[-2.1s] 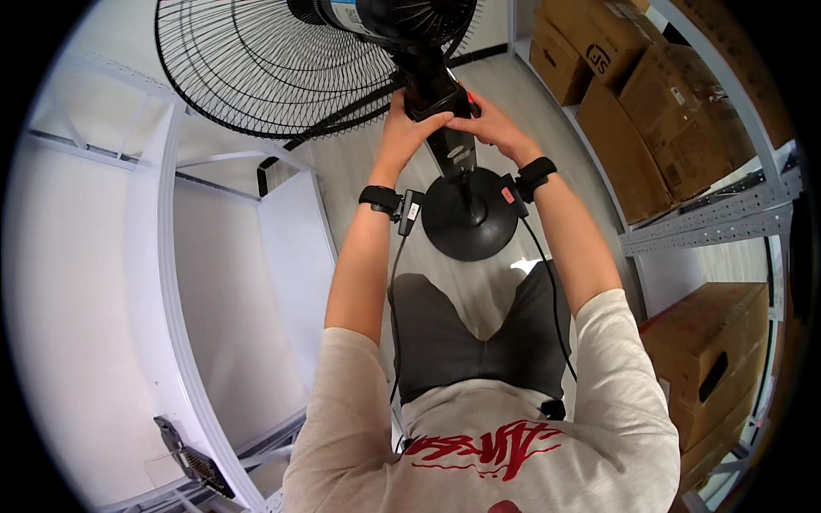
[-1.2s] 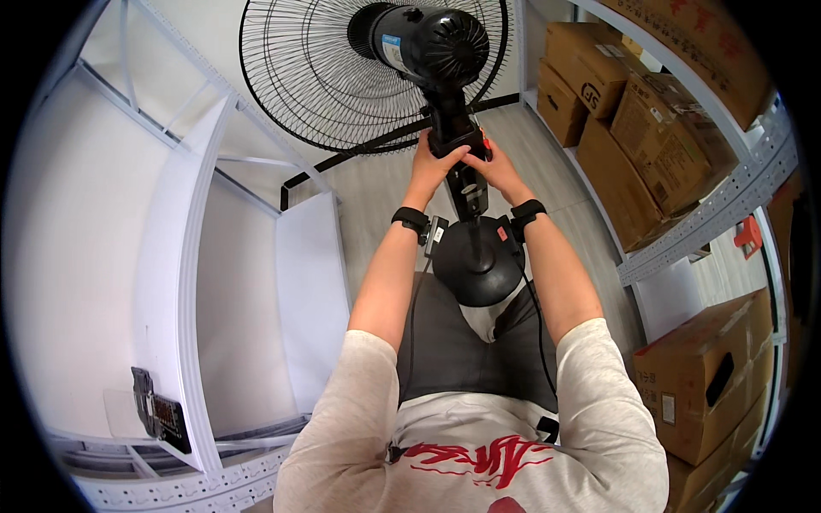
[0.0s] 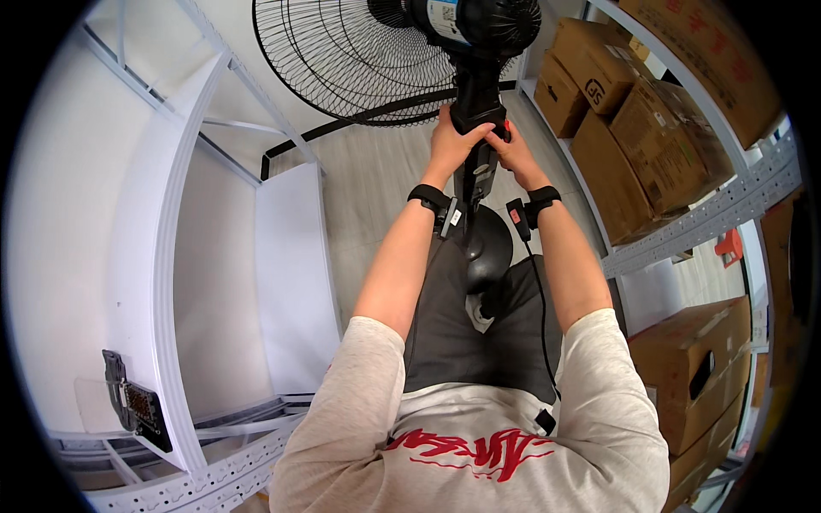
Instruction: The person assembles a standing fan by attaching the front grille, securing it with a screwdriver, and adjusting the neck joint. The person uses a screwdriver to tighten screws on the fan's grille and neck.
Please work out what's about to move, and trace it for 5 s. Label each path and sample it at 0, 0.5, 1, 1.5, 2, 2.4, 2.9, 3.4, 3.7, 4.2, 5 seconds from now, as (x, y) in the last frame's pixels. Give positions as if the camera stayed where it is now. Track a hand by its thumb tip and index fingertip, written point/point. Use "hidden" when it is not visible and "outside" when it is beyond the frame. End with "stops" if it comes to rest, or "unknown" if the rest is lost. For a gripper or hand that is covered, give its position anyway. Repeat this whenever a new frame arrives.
black standing fan: (478, 113) (477, 109) (476, 101) (494, 94) (486, 96) (476, 96) (477, 100) (474, 101) (474, 98) stops
red and black screwdriver: (507, 130) (510, 134) (516, 139) (520, 144) (511, 134) (495, 126) stops
left hand: (491, 126)/(461, 109) (490, 124)/(458, 107) (489, 121)/(460, 102) (508, 115)/(488, 99) (501, 114)/(479, 96) (496, 111)/(472, 99) (493, 111)/(471, 99) (490, 114)/(470, 98) (489, 110)/(471, 101) (488, 112)/(470, 103) (482, 109)/(462, 102)
right hand: (483, 132)/(489, 123) (494, 128)/(494, 131) (517, 153)/(519, 135) (523, 155)/(527, 141) (520, 144)/(521, 133) (506, 143)/(505, 128) (508, 137)/(505, 131) (509, 141)/(506, 131) (508, 148)/(507, 131) (508, 153)/(508, 140) (500, 146)/(500, 137)

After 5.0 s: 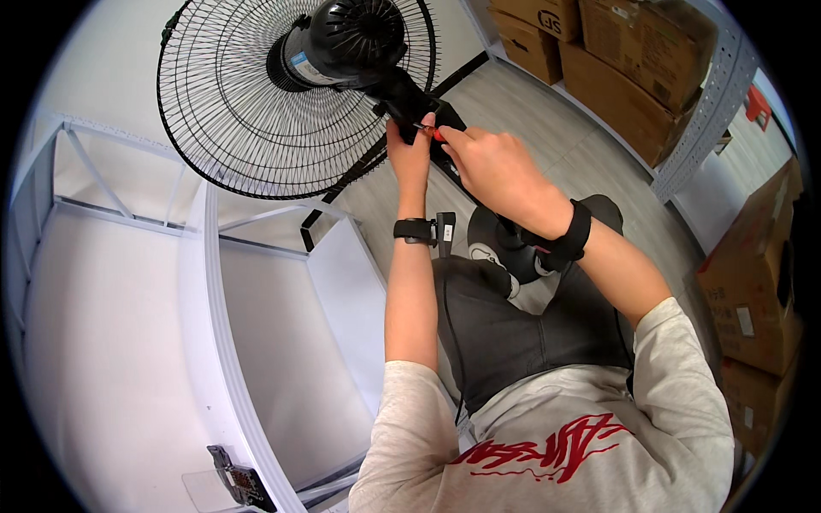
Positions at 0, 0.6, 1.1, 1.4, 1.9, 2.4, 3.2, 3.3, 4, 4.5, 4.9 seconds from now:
red and black screwdriver: (439, 135) (455, 141) (436, 135) (430, 133) (426, 131) (441, 132) (452, 121) (453, 120) (457, 116) (438, 119) (455, 112)
right hand: (454, 149)/(452, 139) (473, 154)/(475, 149) (452, 153)/(456, 151) (451, 159)/(452, 151) (447, 156)/(445, 142) (457, 136)/(468, 141) (462, 120)/(472, 118) (463, 119)/(473, 111) (463, 117)/(478, 122) (446, 118)/(468, 118) (465, 107)/(478, 124)

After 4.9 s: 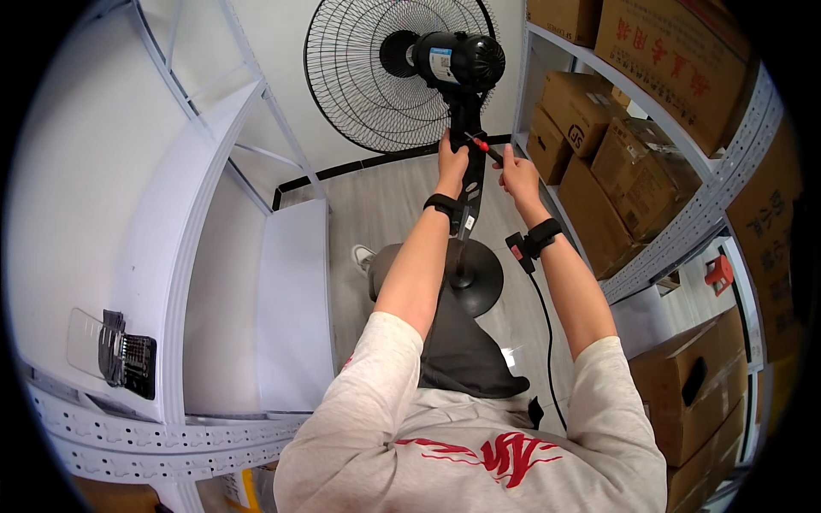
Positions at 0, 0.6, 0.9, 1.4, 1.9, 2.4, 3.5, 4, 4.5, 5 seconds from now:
red and black screwdriver: (488, 150) (495, 151) (495, 150) (502, 147) (497, 151) (496, 147) (494, 150) (505, 155) (502, 200) (521, 191)
left hand: (466, 144)/(451, 129) (462, 151)/(452, 138) (462, 168)/(450, 157) (465, 190)/(461, 191) (467, 192)/(468, 195) (462, 192)/(474, 193) unknown
right hand: (497, 150)/(496, 166) (508, 154)/(511, 166) (505, 156)/(511, 155) (514, 146)/(517, 151) (506, 154)/(514, 157) (505, 151)/(511, 150) (502, 158)/(506, 158) (513, 163)/(518, 157) (511, 205)/(515, 200) (529, 197)/(533, 195)

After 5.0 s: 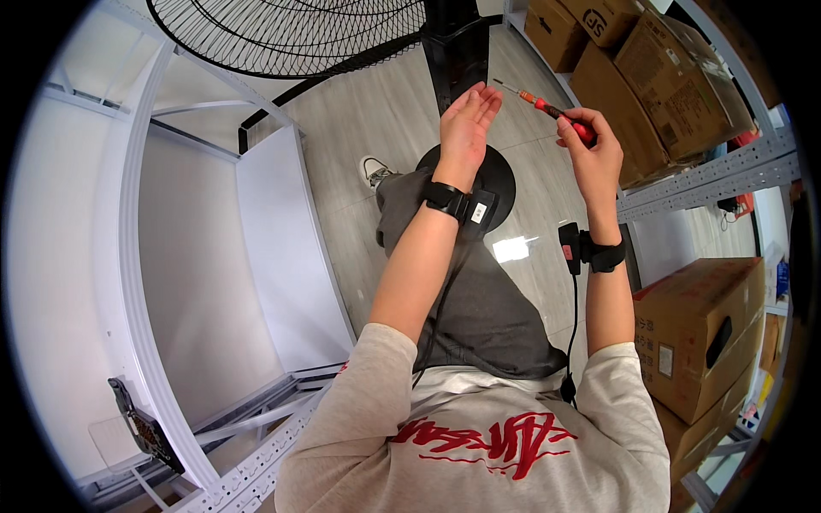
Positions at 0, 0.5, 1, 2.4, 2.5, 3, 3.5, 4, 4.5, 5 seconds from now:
red and black screwdriver: (549, 109) (540, 47) (531, 37) (531, 33) (530, 33) (528, 33) stops
left hand: (473, 91)/(481, 87) (464, 113)/(470, 107) (440, 105)/(431, 96) (446, 99)/(434, 81) stops
right hand: (562, 119)/(567, 115) (554, 58)/(558, 51) (545, 46)/(549, 41) (547, 42)/(549, 38) (547, 41)/(550, 37) (540, 39)/(545, 37) (533, 37)/(538, 65) (527, 37)/(523, 66) (534, 34)/(518, 58) (529, 35)/(526, 53)

